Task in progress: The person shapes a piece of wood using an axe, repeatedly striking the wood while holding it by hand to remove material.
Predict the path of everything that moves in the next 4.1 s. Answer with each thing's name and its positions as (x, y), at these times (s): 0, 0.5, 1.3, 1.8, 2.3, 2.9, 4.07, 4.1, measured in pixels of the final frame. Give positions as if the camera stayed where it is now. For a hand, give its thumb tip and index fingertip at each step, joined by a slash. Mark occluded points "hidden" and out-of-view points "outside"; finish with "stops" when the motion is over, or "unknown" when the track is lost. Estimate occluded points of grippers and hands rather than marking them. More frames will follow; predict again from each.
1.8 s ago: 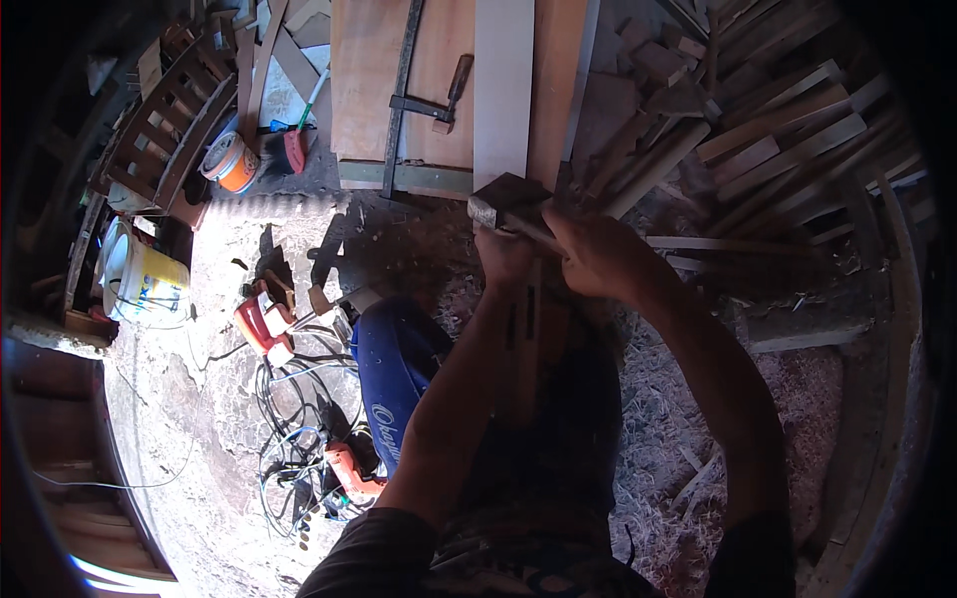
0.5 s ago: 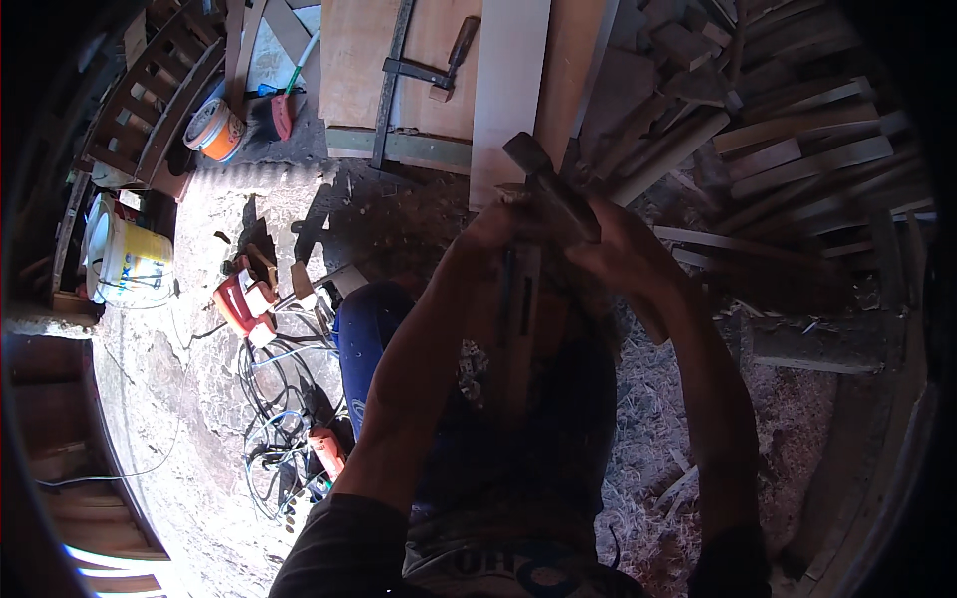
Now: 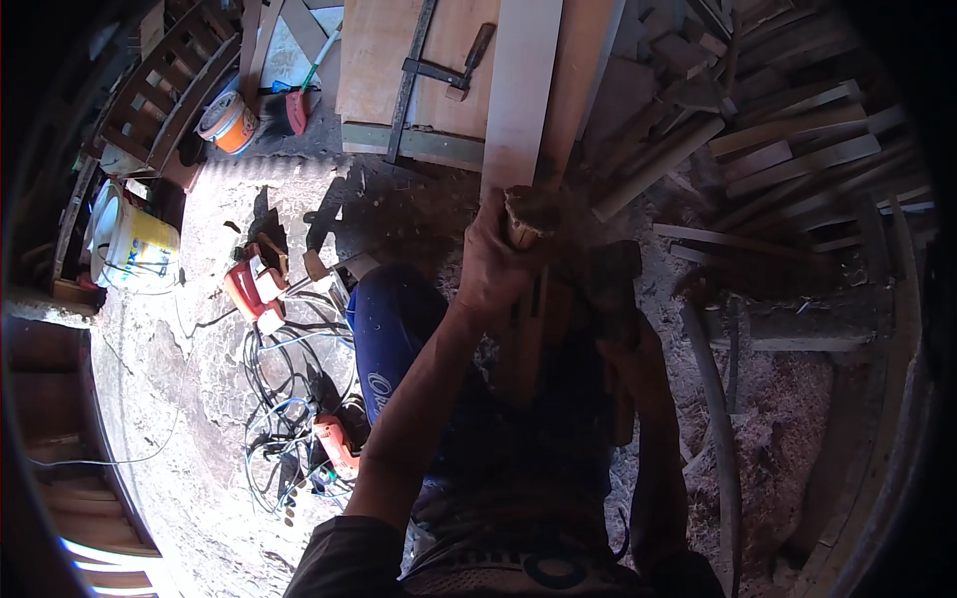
small axe with wooden handle: (615, 306) (609, 318) (568, 114) (549, 188) (548, 193) (617, 322) (608, 359) (609, 360)
chisel with frayed, mushroomed handle: (525, 227) (506, 199) (522, 194) (523, 203) (521, 205) (512, 252) (512, 276) (513, 277)
left hand: (554, 225)/(537, 198) (537, 195)/(536, 198) (556, 198)/(537, 203) (547, 213)/(533, 208) (543, 206)/(527, 216) (570, 251)/(565, 235) (551, 272)/(549, 263) (553, 274)/(551, 265)
right hand: (600, 344)/(612, 306) (591, 355)/(606, 319) (577, 165)/(583, 137) (577, 224)/(572, 192) (578, 198)/(576, 166) (609, 363)/(612, 334) (590, 404)/(599, 373) (590, 405)/(597, 374)

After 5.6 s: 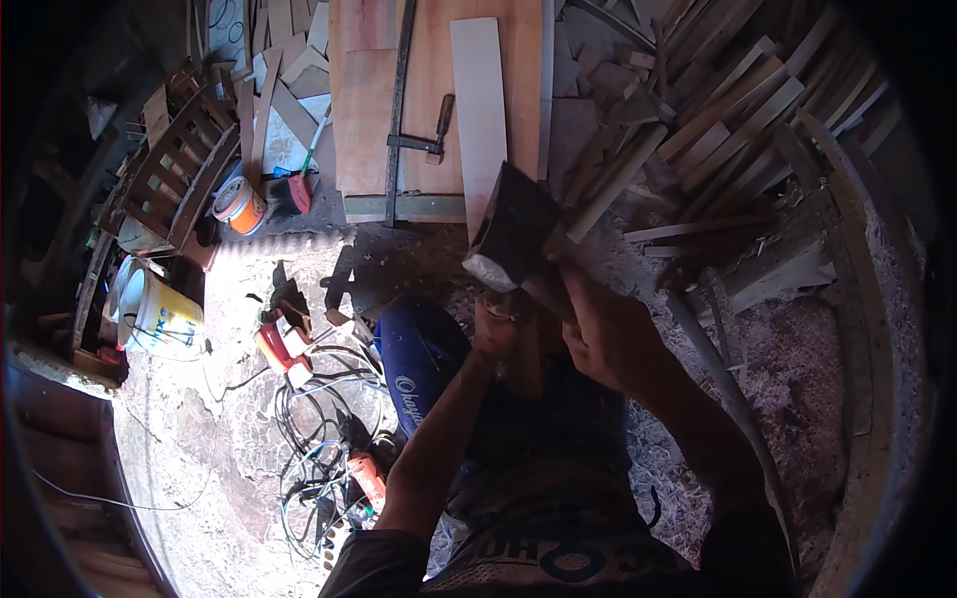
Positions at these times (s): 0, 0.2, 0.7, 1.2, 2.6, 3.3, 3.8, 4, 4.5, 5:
small axe with wooden handle: (526, 251) (543, 295) (578, 312) (619, 323) (601, 340) (602, 334) (539, 232) (562, 173) (562, 147) (665, 128)
chisel with frayed, mushroomed handle: (505, 305) (497, 307) (462, 241) (420, 164) (498, 219) (538, 235) (515, 233) (506, 232) (508, 239) (509, 245)
left hand: (528, 312)/(528, 298) (522, 284)/(525, 271) (536, 414)/(540, 402) (458, 158)/(452, 165) (530, 216)/(521, 219) (562, 239)/(559, 223) (543, 238)/(542, 214) (534, 240)/(535, 221) (533, 249)/(533, 227) (538, 254)/(536, 234)
right hand: (571, 331)/(565, 272) (567, 342)/(566, 287) (565, 354)/(574, 313) (604, 368)/(624, 325) (581, 382)/(606, 335) (585, 367)/(598, 338) (569, 275)/(561, 224) (587, 249)/(590, 190) (582, 241)/(585, 181) (573, 254)/(572, 207)

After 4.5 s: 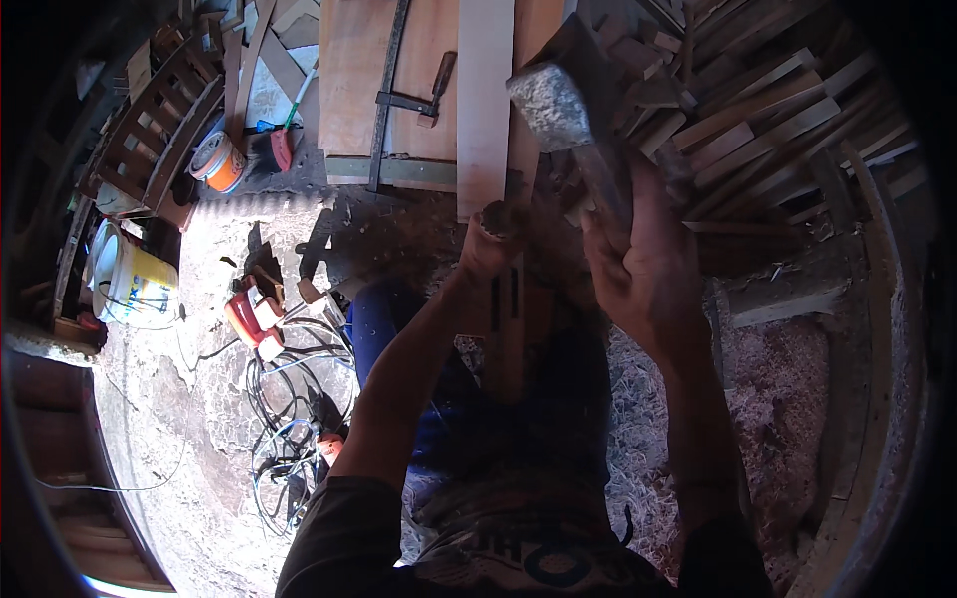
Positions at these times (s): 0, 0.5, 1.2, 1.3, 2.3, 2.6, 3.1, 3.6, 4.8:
small axe with wooden handle: (583, 135) (715, 135) (608, 294) (616, 307) (599, 365) (600, 365) (543, 269) (521, 293) (635, 259)
chisel with frayed, mushroomed handle: (501, 224) (502, 230) (478, 221) (490, 224) (494, 262) (519, 266) hidden hidden (561, 219)
left hand: (529, 238)/(531, 213) (534, 245)/(534, 221) (526, 237)/(524, 222) (536, 239)/(532, 221) (533, 259)/(529, 252) (551, 273)/(550, 258) (547, 296)/(550, 272) (532, 299)/(538, 276) (623, 210)/(614, 218)
right hand: (592, 253)/(607, 182) (578, 264)/(584, 208) (588, 354)/(608, 310) (595, 364)/(615, 321) (573, 408)/(588, 369) (574, 408)/(590, 371) (583, 350)/(590, 288) (558, 333)/(552, 274) (601, 314)/(625, 276)

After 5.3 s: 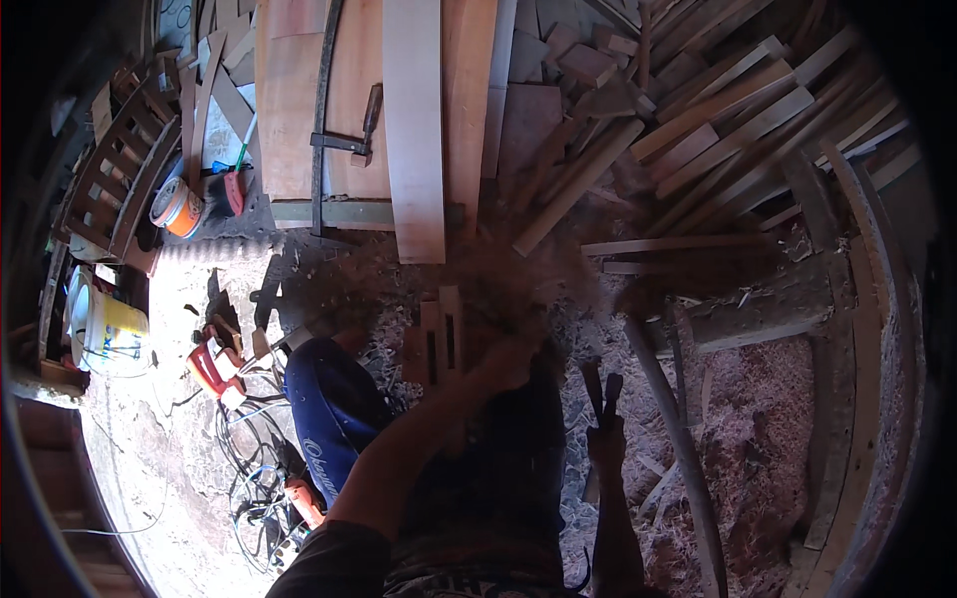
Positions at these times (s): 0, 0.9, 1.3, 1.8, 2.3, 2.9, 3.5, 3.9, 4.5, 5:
small axe with wooden handle: (594, 401) (570, 405) (543, 409) (551, 402) (542, 403) stops
chisel with smooth round wooden handle: hidden (522, 217) (411, 237) (418, 260) (443, 274) (446, 272) (445, 271) (462, 302) (448, 281) (448, 278)
left hand: (530, 360)/(539, 343) (529, 246)/(520, 209) (446, 243)/(438, 224) (454, 266)/(445, 248) (476, 282)/(467, 267) (472, 281)/(464, 265) (473, 282)/(467, 260) (484, 310)/(479, 277) (474, 293)/(470, 266) (476, 294)/(469, 257)
right hand: (592, 430)/(609, 421) (555, 435)/(577, 418) (538, 426)/(559, 410) (546, 416)/(566, 406) stops

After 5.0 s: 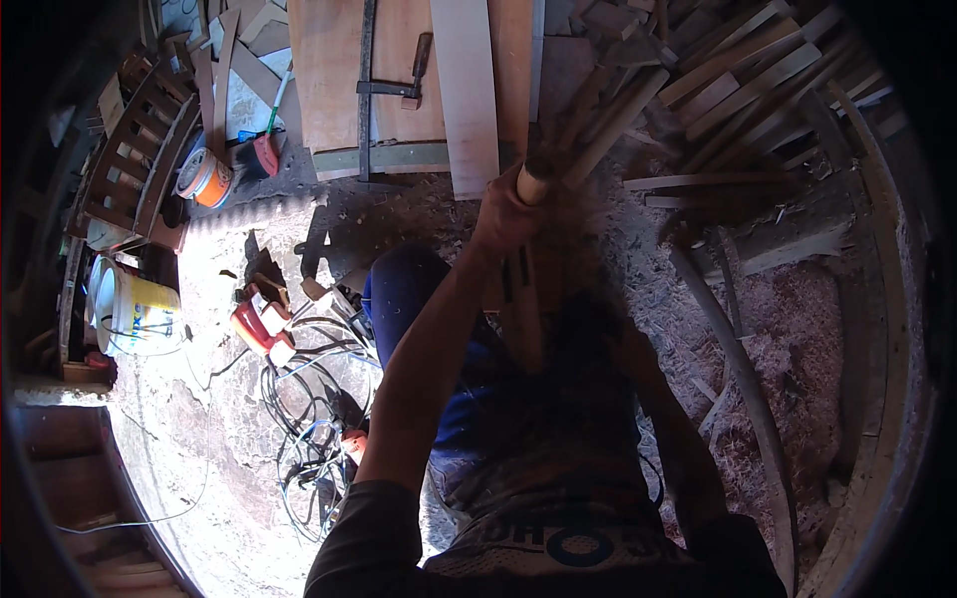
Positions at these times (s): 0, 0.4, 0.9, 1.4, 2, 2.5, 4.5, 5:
small axe with wooden handle: (606, 321) (612, 319) (578, 174) (537, 187) (581, 221) (608, 235) (603, 242) (594, 247)
chisel with smooth round wooden handle: (531, 188) (532, 188) (527, 199) (514, 207) (512, 184) (527, 187) (538, 198) (533, 200)
left hand: (559, 201)/(550, 169) (558, 197)/(552, 175) (561, 212)/(556, 186) (550, 209)/(544, 182) (553, 197)/(544, 173) (553, 197)/(544, 175) (569, 215)/(555, 188) (568, 214)/(557, 188)
right hand: (605, 338)/(623, 324) (609, 332)/(620, 320) (599, 256)/(610, 206) (576, 238)/(570, 189) (589, 278)/(600, 230) (599, 292)/(613, 245) (604, 299)/(623, 241) (597, 305)/(607, 255)

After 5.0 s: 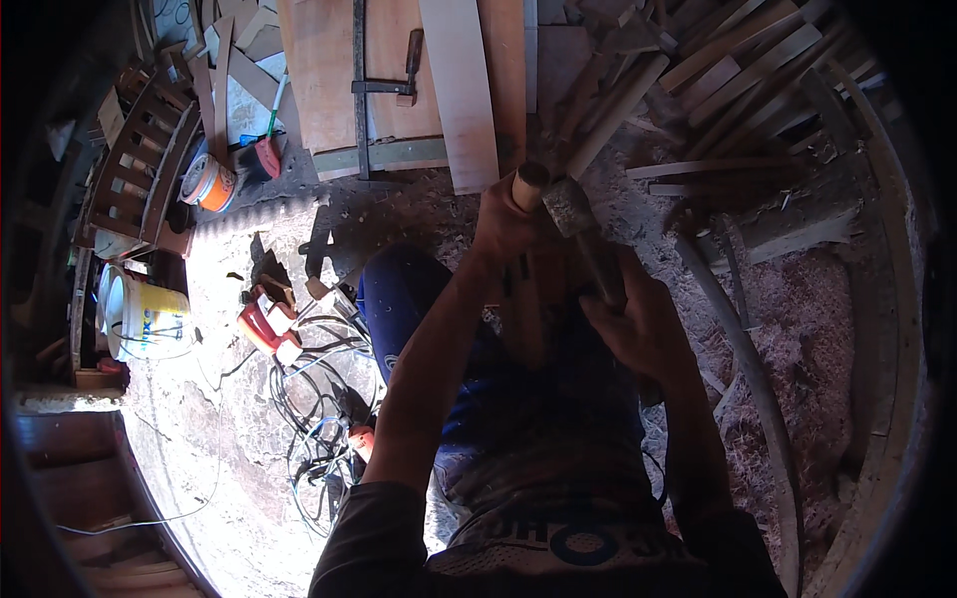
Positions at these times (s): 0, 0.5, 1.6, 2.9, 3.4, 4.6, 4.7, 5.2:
small axe with wooden handle: (586, 239) (543, 191) (593, 237) (544, 214) (544, 226) (532, 230) (532, 203) (664, 135)
chisel with smooth round wooden handle: (526, 193) (515, 217) (531, 199) hidden (514, 248) (507, 244) (506, 243) (511, 235)
left hand: (562, 205)/(551, 180) (552, 218)/(549, 193) (562, 218)/(549, 186) (565, 233)/(557, 195) (553, 234)/(547, 203) (543, 249)/(539, 218) (541, 247)/(535, 218) (539, 243)/(536, 225)
right hand: (590, 299)/(600, 247) (591, 261)/(586, 207) (598, 295)/(615, 238) (588, 269)/(586, 217) (585, 281)/(582, 229) (579, 282)/(571, 226) (588, 280)/(585, 220) (614, 268)/(633, 198)

